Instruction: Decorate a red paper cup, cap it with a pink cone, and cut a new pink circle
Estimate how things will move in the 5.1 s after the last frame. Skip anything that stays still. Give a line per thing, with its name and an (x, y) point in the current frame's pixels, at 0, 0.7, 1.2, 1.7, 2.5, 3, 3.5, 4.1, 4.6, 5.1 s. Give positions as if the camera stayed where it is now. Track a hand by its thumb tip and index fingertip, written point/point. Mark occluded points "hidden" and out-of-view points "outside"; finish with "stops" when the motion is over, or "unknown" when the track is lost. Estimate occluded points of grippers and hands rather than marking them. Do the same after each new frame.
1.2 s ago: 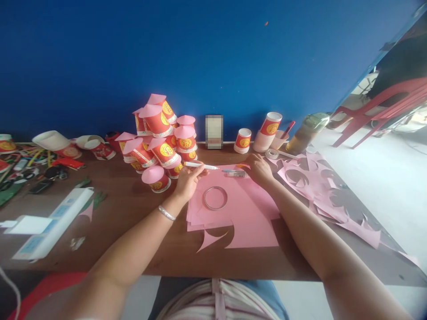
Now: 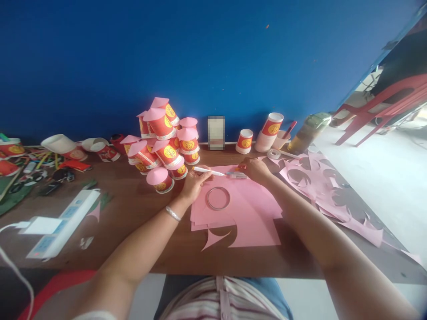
white marker pen: (209, 172) (207, 171) (211, 173) (213, 176) (241, 162) stops
orange marker cap: (243, 166) (228, 171) (228, 176) (229, 178) (253, 166) stops
thin tape ring: (218, 197) (218, 197) (218, 197) (218, 197) (219, 199) (185, 207) (137, 205) stops
pink paper sheet with round cutouts: (240, 209) (240, 209) (240, 209) (240, 209) (240, 209) (240, 209) (240, 209) (240, 209) (239, 206) (235, 201)
left hand: (213, 172)/(208, 170) (210, 171)/(207, 169) (213, 174)/(211, 172) (219, 177)/(216, 175) (220, 214)/(227, 192) (186, 219)/(190, 195) (143, 208)/(138, 193) (193, 200)/(196, 191) (206, 195)/(205, 187) (206, 182)/(202, 182)
right hand: (240, 168)/(238, 169) (225, 174)/(228, 175) (225, 176)/(227, 177) (225, 177)/(226, 178) (249, 165)/(245, 164) (249, 166)/(245, 164) (249, 167)/(246, 165) (269, 178)/(263, 175) unknown

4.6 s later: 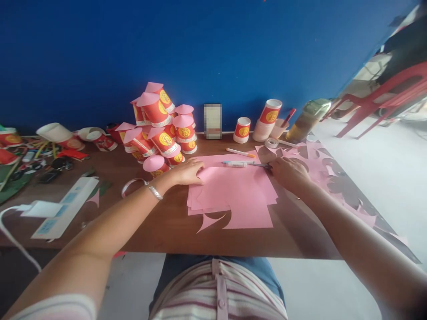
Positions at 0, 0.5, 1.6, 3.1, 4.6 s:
pink paper sheet with round cutouts: (234, 192) (229, 185) (220, 173) (230, 180) (188, 156)
black-handled scissors: (263, 166) (265, 168) (249, 156) (254, 160) (223, 180)
left hand: (202, 182)/(201, 175) (201, 169)/(197, 168) (193, 164)/(186, 163) (203, 183)/(213, 173) (197, 171)/(194, 189)

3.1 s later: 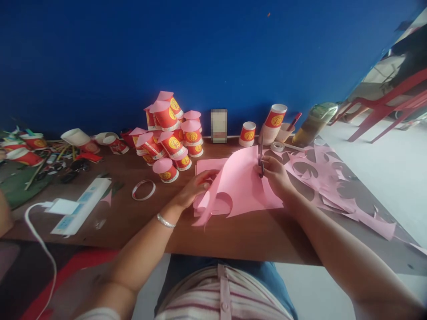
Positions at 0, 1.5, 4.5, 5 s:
pink paper sheet with round cutouts: (237, 181) (196, 158) (208, 157) (208, 158)
black-handled scissors: (261, 161) (253, 189) (228, 185) (228, 184)
left hand: (211, 184)/(220, 175) (204, 173)/(201, 191) (202, 188)/(217, 172) (204, 186)/(213, 176)
right hand: (254, 167)/(258, 161) (245, 203)/(240, 186) (226, 197)/(222, 191) (224, 197)/(221, 192)

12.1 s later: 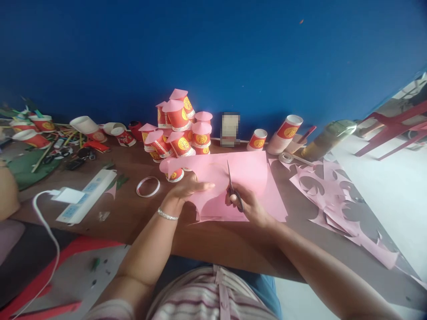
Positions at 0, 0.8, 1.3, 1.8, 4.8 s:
left hand: (215, 184)/(193, 182) (220, 190)/(202, 186) unknown

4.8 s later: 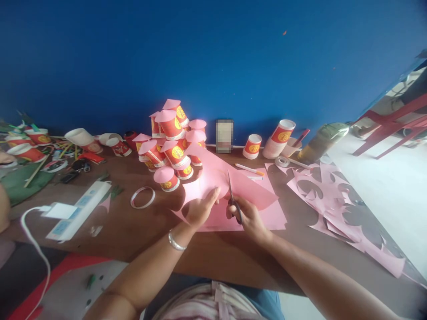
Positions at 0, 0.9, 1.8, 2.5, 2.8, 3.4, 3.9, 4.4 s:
pink paper sheet with round cutouts: hidden (221, 183) (219, 181) (218, 177) (218, 177) (217, 175) stops
right hand: (228, 204)/(225, 205) (230, 202)/(229, 208) (231, 202)/(226, 205) (231, 202)/(227, 209) (230, 202)/(230, 214) (230, 202)/(227, 209) (230, 203)/(226, 206) (230, 204)/(226, 205)

